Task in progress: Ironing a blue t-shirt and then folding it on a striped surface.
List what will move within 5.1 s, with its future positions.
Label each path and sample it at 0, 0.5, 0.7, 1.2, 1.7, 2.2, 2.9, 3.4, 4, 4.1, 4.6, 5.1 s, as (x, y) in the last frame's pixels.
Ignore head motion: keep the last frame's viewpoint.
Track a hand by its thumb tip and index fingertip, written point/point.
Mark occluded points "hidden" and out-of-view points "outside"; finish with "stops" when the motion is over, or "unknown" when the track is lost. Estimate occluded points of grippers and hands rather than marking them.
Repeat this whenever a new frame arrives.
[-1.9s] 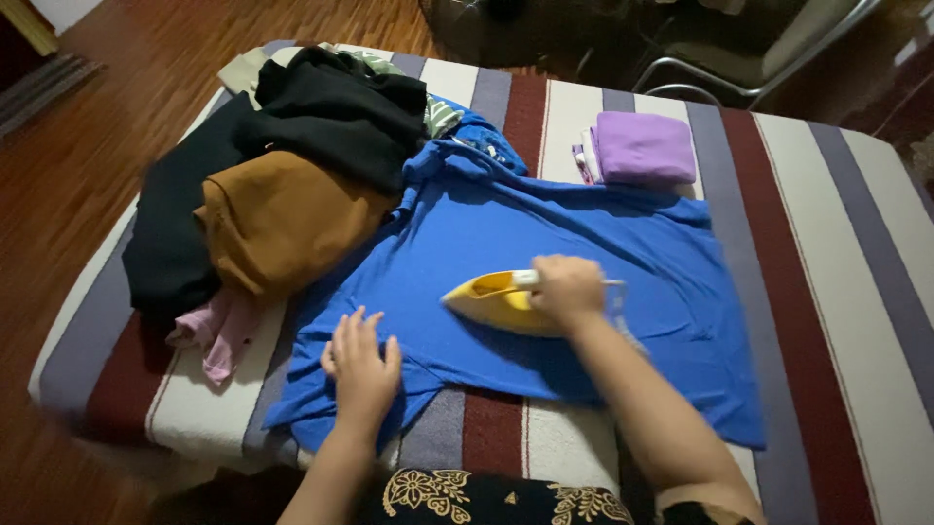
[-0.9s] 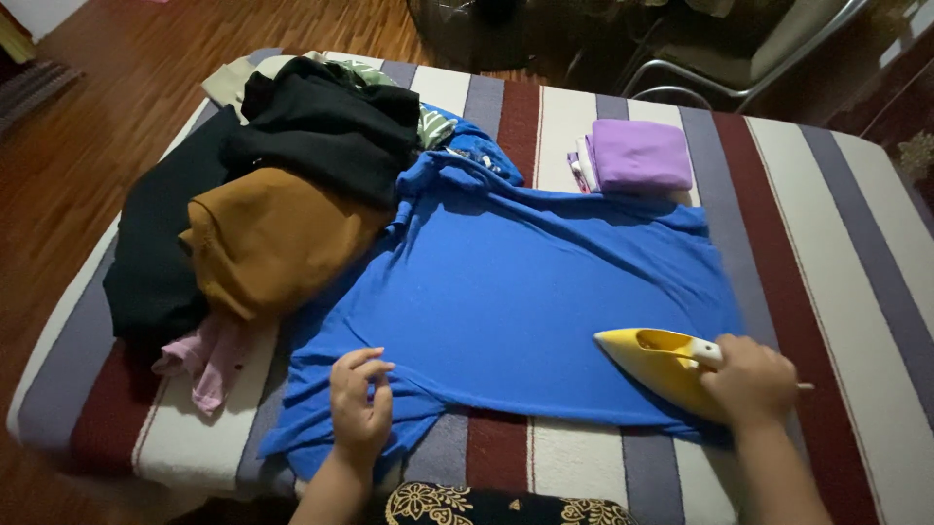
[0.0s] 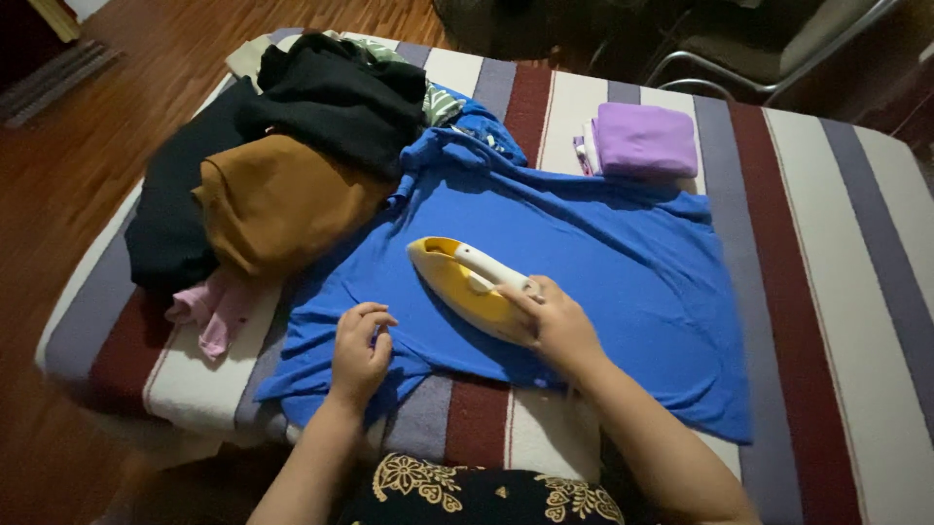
yellow and white iron: (476, 289) (706, 343) (707, 335) (423, 282) (410, 299) (616, 295) (622, 256) (463, 228) (647, 275) (686, 288) (570, 256) (394, 287)
left hand: (383, 332)/(389, 323) (387, 330)/(393, 322) (388, 333)/(392, 323) (359, 338)/(363, 329) (366, 337)/(370, 330) (366, 333)/(372, 327) (373, 342)/(379, 336) (371, 336)/(377, 329) (374, 338)/(382, 333) (374, 339)/(380, 334) (351, 342)/(357, 339) (342, 341)/(333, 336)
right hand: (512, 329)/(499, 286) (763, 379)/(776, 327) (770, 364)/(780, 316) (485, 274)/(480, 201) (452, 314)/(449, 286) (678, 317)/(679, 286) (664, 259)/(667, 232) (466, 230)/(470, 175) (707, 270)/(704, 260) (740, 294)/(738, 268) (611, 234)/(609, 224) (440, 278)/(421, 244)

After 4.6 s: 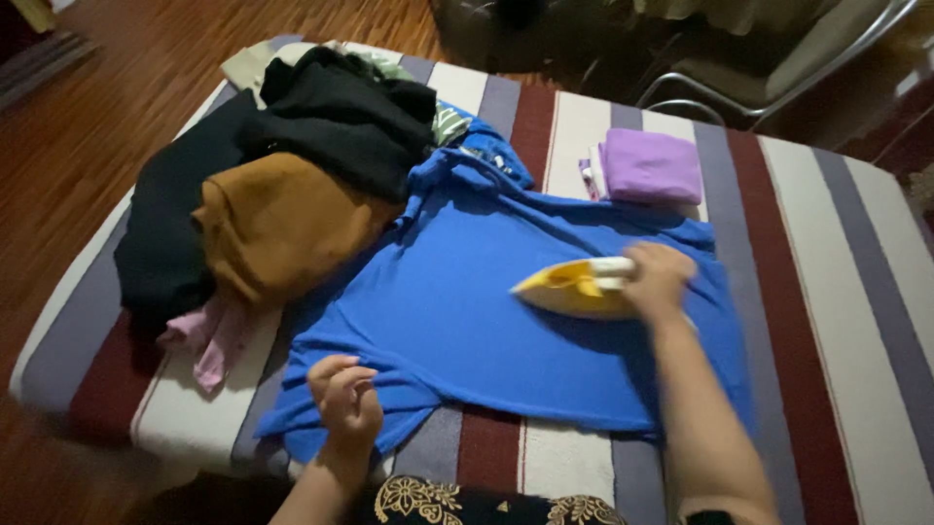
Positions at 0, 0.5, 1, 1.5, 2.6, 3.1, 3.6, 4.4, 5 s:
yellow and white iron: (584, 289) (408, 317) (612, 327) (696, 333) (559, 316) (735, 349) (530, 285) (690, 333) (701, 329)
left hand: (361, 376)/(369, 374) (351, 373)/(343, 369) (351, 371)/(341, 365) (357, 370)/(352, 364) (354, 366)/(347, 359) (359, 365)/(357, 359) (359, 368)/(361, 361) (364, 368)/(368, 360) (365, 367)/(371, 360)
right hand: (627, 269)/(626, 259) (456, 310)/(438, 275) (677, 338)/(682, 289) (727, 299)/(730, 306) (574, 359)/(585, 334) (703, 365)/(736, 367) (545, 317)/(535, 288) (690, 361)/(699, 345) (743, 335)/(780, 308)

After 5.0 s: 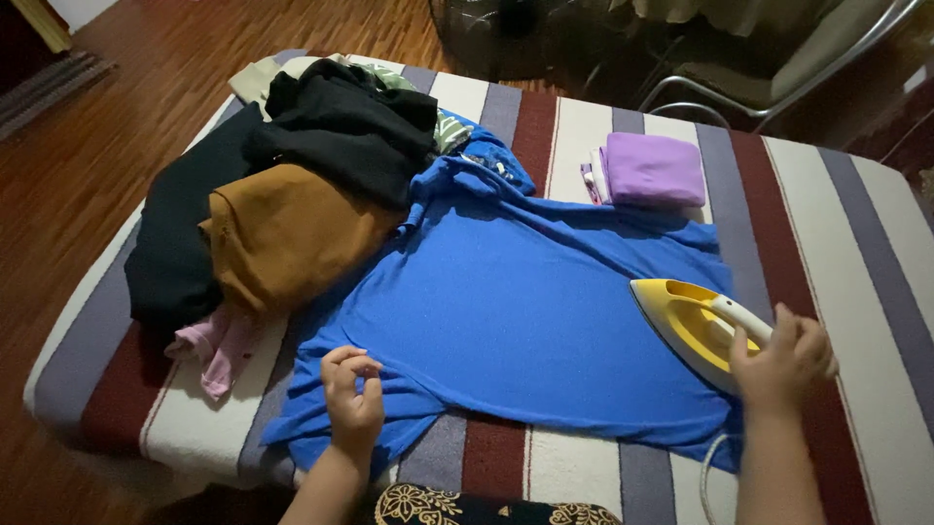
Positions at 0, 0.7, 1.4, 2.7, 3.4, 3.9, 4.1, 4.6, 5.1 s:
yellow and white iron: (703, 331) (575, 272) (530, 295) (618, 362) (556, 298) (621, 378) (590, 347) (539, 287) (636, 333)
left hand: (369, 375)/(375, 367) (374, 373)/(380, 368) (399, 368)/(394, 340) (450, 243)/(447, 223) (433, 210)/(433, 212) (451, 219)/(446, 223) (487, 413)/(504, 401) (462, 315)/(456, 278) (446, 298)/(426, 261)
right hand: (745, 336)/(782, 309) (585, 267)/(611, 256) (549, 290)/(562, 277) (656, 360)/(664, 343) (577, 293)/(591, 284) (654, 376)/(664, 368) (619, 341)/(633, 333) (572, 264)/(575, 268) (677, 326)/(684, 318)

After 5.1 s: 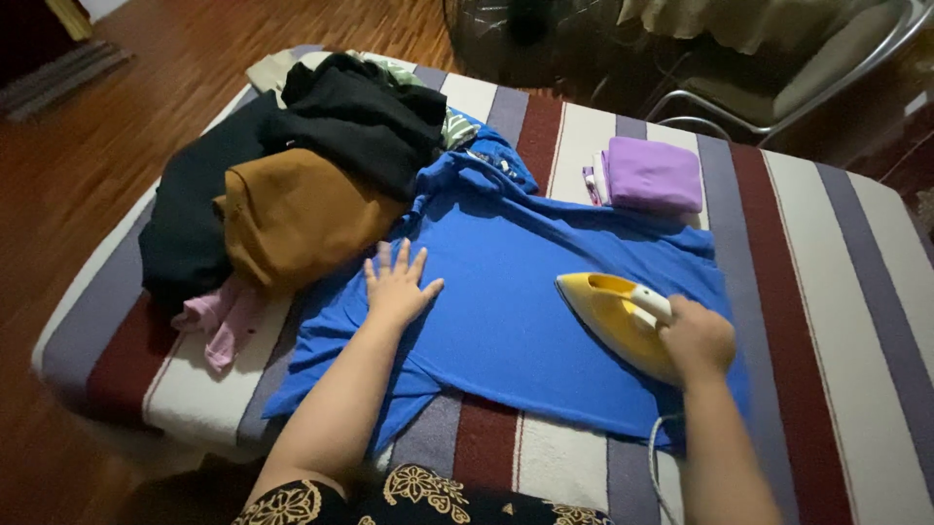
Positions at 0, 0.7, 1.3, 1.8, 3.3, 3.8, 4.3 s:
yellow and white iron: (625, 324) (504, 334) (629, 296) (807, 324) (847, 352) stops
left hand: (441, 285)/(424, 249) (414, 274)/(406, 246) (409, 269)/(401, 240) (408, 266)/(400, 238) (406, 267)/(396, 239) (405, 268)/(396, 239) (404, 282)/(393, 249)
right hand: (664, 318)/(671, 311) (536, 322)/(543, 314) (646, 300)/(656, 300) (775, 363)/(792, 367) (762, 367)/(808, 396) (732, 426)/(811, 413) outside

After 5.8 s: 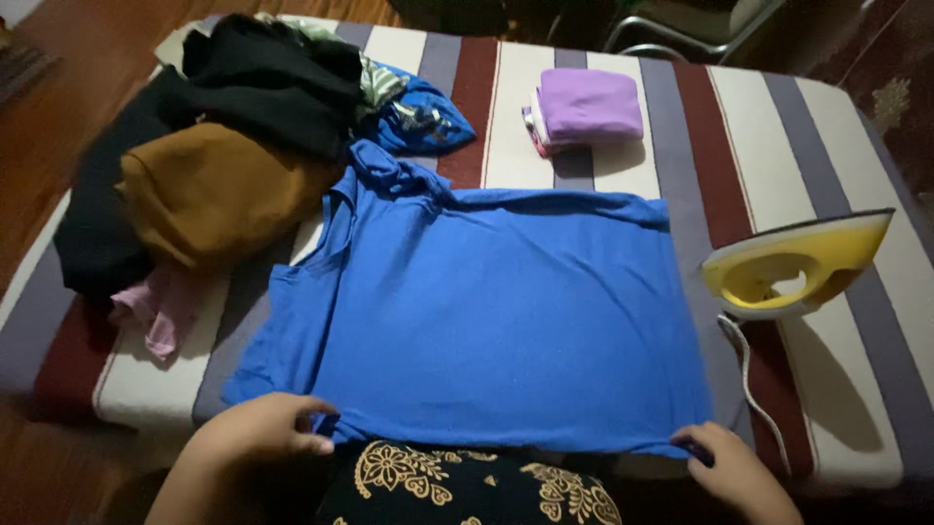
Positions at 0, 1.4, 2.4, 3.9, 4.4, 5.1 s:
yellow and white iron: (794, 267) (794, 267) (794, 267) (794, 267) (699, 257) (536, 226)
blue t-shirt: (490, 318) (499, 280) (495, 285) (482, 290) stops
left hand: (327, 452)/(338, 414) (398, 106)/(400, 111) (421, 155)/(413, 130) (422, 226)/(409, 199) (400, 227)/(391, 200) (398, 223)/(384, 195)
right hand: (690, 463)/(674, 443) (649, 175)/(648, 177) (615, 191)/(632, 170) (768, 316)/(829, 332) (731, 256)/(735, 277) (554, 205)/(549, 194)

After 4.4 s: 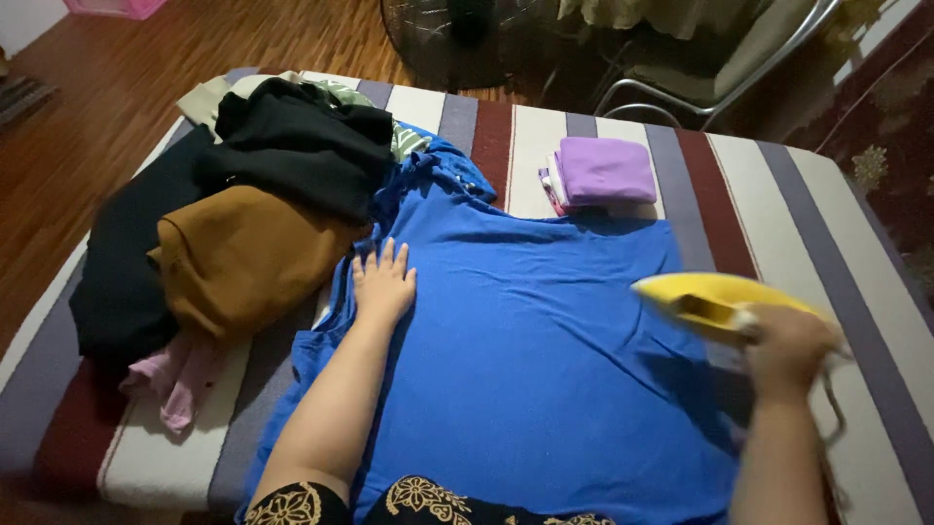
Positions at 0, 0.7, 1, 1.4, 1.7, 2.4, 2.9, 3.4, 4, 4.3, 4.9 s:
yellow and white iron: (721, 309) (557, 277) (544, 280) (553, 277) (611, 278) (561, 273) (567, 283) (512, 300) (578, 283) (491, 315) (615, 275)
left hand: (414, 273)/(404, 244) (413, 269)/(398, 240) (412, 270)/(397, 241) (411, 272)/(396, 243) (413, 272)/(395, 243) (386, 267)/(372, 239) (393, 265)/(375, 236) (392, 268)/(373, 240) (393, 267)/(376, 240) (392, 268)/(373, 240) (499, 373)/(511, 335)
right hand: (754, 309)/(758, 330) (574, 254)/(568, 244) (544, 276)/(542, 245) (551, 266)/(550, 247) (609, 254)/(614, 241) (566, 258)/(560, 240) (569, 267)/(569, 250) (506, 298)/(496, 277) (580, 264)/(579, 251) (490, 315)/(479, 293) (615, 256)/(621, 241)

